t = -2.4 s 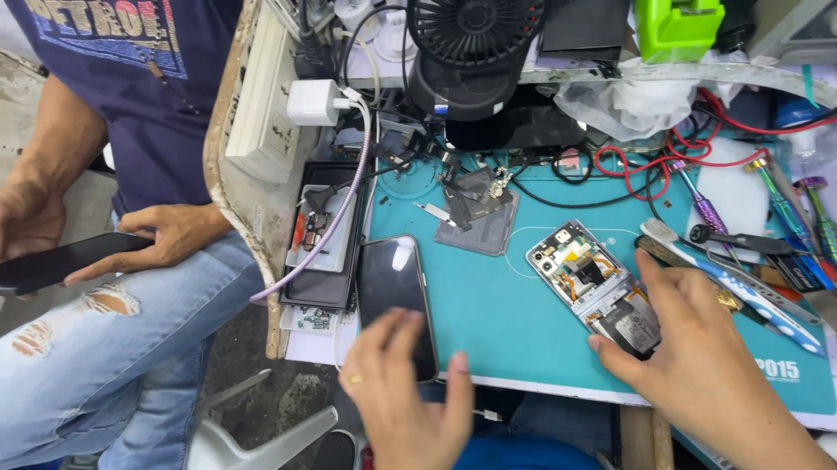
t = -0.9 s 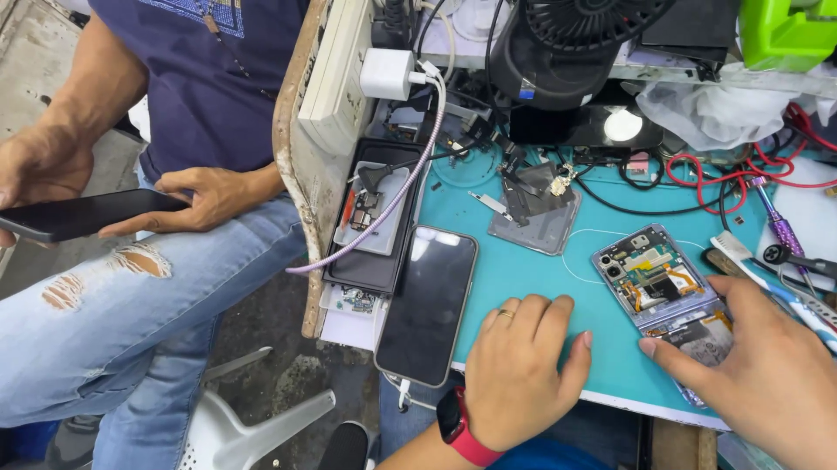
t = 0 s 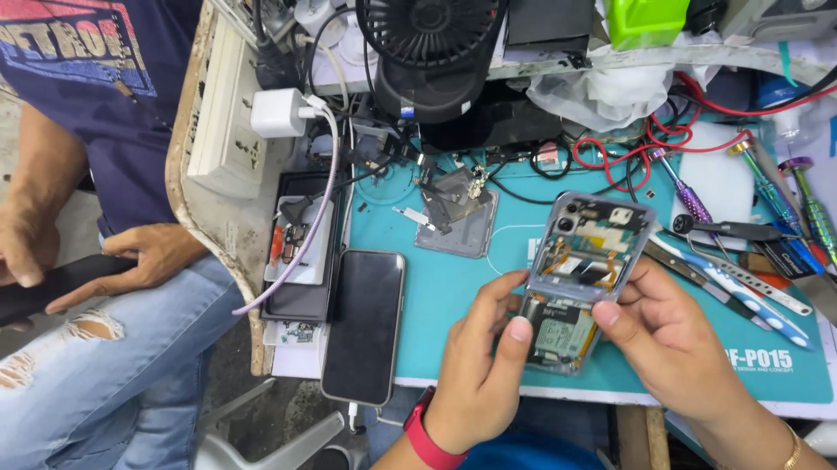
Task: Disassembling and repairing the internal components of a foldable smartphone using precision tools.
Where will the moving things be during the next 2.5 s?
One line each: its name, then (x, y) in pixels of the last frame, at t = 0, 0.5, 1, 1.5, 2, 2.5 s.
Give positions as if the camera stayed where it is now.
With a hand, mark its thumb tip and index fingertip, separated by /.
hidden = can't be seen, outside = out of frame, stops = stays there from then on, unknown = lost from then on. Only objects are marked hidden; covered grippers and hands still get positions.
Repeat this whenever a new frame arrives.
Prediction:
opened foldable phone: (575, 285) (560, 309) (573, 326) (583, 332) stops
left hand: (525, 326)/(529, 275) (529, 333)/(518, 294) (535, 349)/(534, 306) (538, 352)/(541, 313) (536, 341)/(538, 301) (540, 344)/(538, 300)
right hand: (604, 304)/(590, 261) (585, 327)/(567, 303) (608, 331)/(572, 296) (607, 321)/(583, 318) (604, 315)/(586, 307) (609, 310)/(583, 295)

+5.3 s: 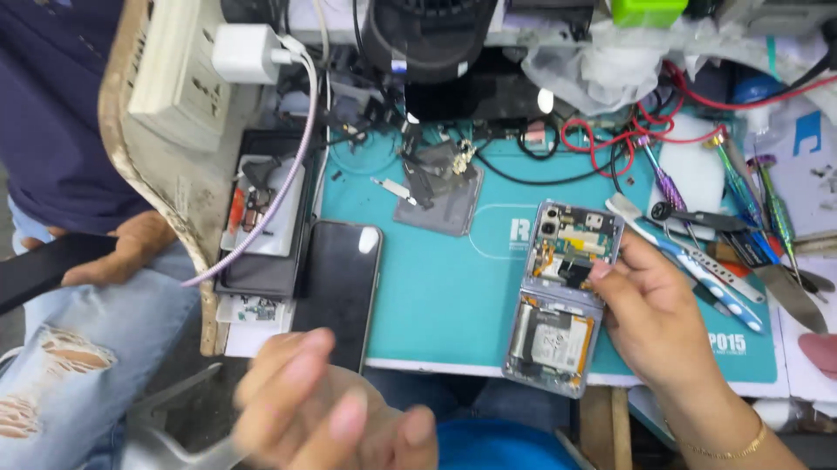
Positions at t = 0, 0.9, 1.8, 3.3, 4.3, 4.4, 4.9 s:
opened foldable phone: (564, 296) (530, 280) stops
short flex cable with small circuit board: (462, 159) (462, 159) (453, 172) (582, 284) (543, 295) stops
long black flex ribbon cable: (416, 180) (416, 180) (416, 180) (525, 300) (531, 341) (530, 350) (527, 351)
left hand: (434, 456)/(350, 465) (504, 379)/(488, 303) (479, 342)/(468, 294) (544, 323)/(556, 282) (534, 308)/(537, 316) (534, 305)/(543, 319) (536, 307)/(544, 323)
right hand: (596, 260)/(579, 223) (547, 232)/(553, 197) (465, 172)/(468, 152) (632, 269)/(614, 266) (552, 302)/(560, 296) (554, 310)/(558, 301) (556, 308)/(561, 300)

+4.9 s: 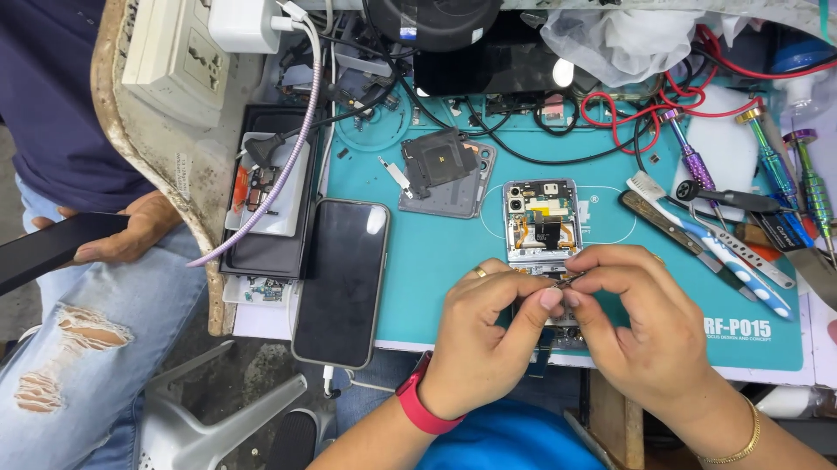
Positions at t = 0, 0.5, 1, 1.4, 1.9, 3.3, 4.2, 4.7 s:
short flex cable with small circuit board: (565, 279) (591, 263) (606, 230) (603, 230) (598, 231) (608, 229) (571, 267) (562, 272)
long black flex ribbon cable: (543, 337) (545, 342) (415, 91) (415, 119) (414, 138) (426, 169) stops
left hand: (554, 292)/(562, 309) (552, 292)/(558, 296) (354, 80)/(366, 58) (409, 134)/(422, 103) (450, 193)/(441, 138) (543, 341)/(549, 313) (555, 286)/(556, 281) (548, 285)/(547, 271)
right hand: (574, 292)/(580, 285) (604, 274)/(623, 264) (624, 234)/(645, 210) (619, 236)/(634, 213) (616, 236)/(623, 216) (617, 230)/(624, 205) (593, 272)/(585, 251) (585, 277)/(580, 263)

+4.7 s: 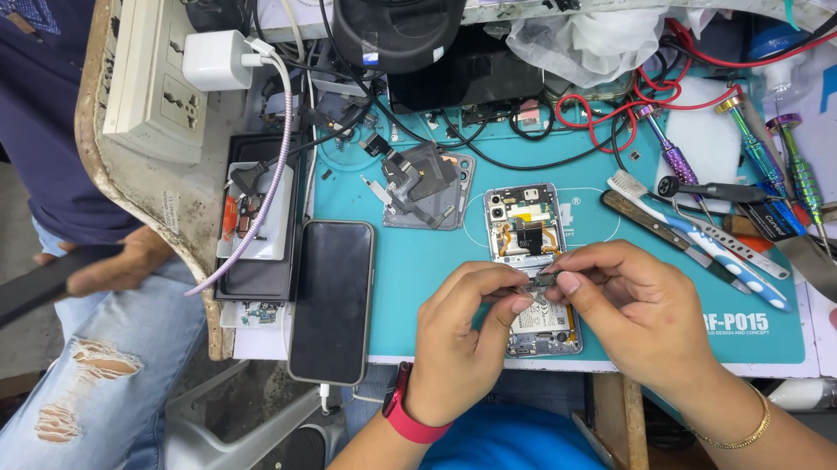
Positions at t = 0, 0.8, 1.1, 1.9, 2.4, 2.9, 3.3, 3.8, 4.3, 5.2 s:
left hand: (522, 297)/(521, 282) (530, 295)/(522, 303) (527, 295)/(519, 302) (540, 300)/(530, 296) (536, 302)/(527, 304) (546, 308)/(527, 303) (549, 308)/(532, 299) (551, 313)/(531, 298) (550, 314)/(529, 288) (535, 308)/(530, 277)
right hand: (565, 284)/(560, 270) (568, 282)/(563, 273) (565, 290)/(561, 273) (559, 297)/(560, 278) (557, 302)/(557, 280) (555, 302)/(558, 270) (563, 292)/(556, 282) (560, 294)/(554, 283) (554, 303)/(552, 289) (548, 307)/(551, 290)

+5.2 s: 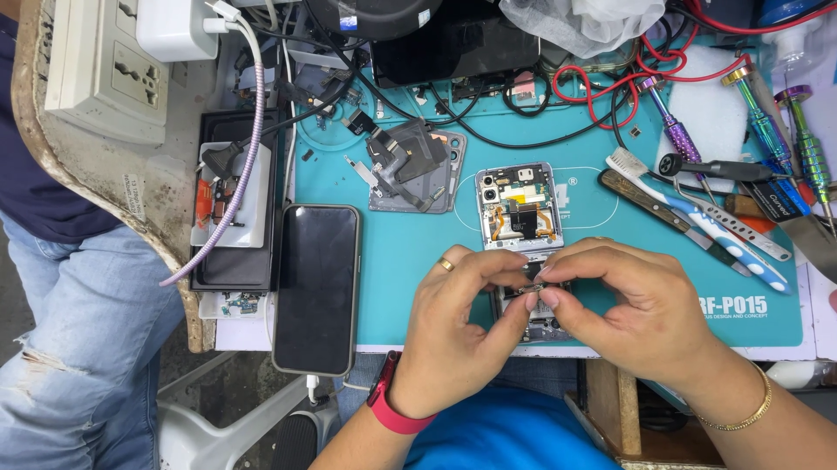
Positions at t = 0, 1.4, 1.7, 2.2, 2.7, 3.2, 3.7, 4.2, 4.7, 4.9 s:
left hand: (532, 295)/(526, 263) (529, 297)/(524, 262) (530, 299)/(527, 262) (532, 300)/(523, 260) (527, 293)/(531, 269) (516, 321)/(490, 273) (524, 316)/(496, 255) (367, 231)/(331, 180) (422, 269)/(398, 229) (360, 265)/(329, 213)
right hand: (544, 293)/(548, 276) (555, 288)/(547, 284) (554, 292)/(545, 287) (546, 297)/(546, 283) (550, 297)/(548, 283) (558, 285)/(551, 272) (559, 282)/(557, 274) (562, 280)/(558, 268) (565, 276)/(561, 262) (566, 275)/(559, 257)

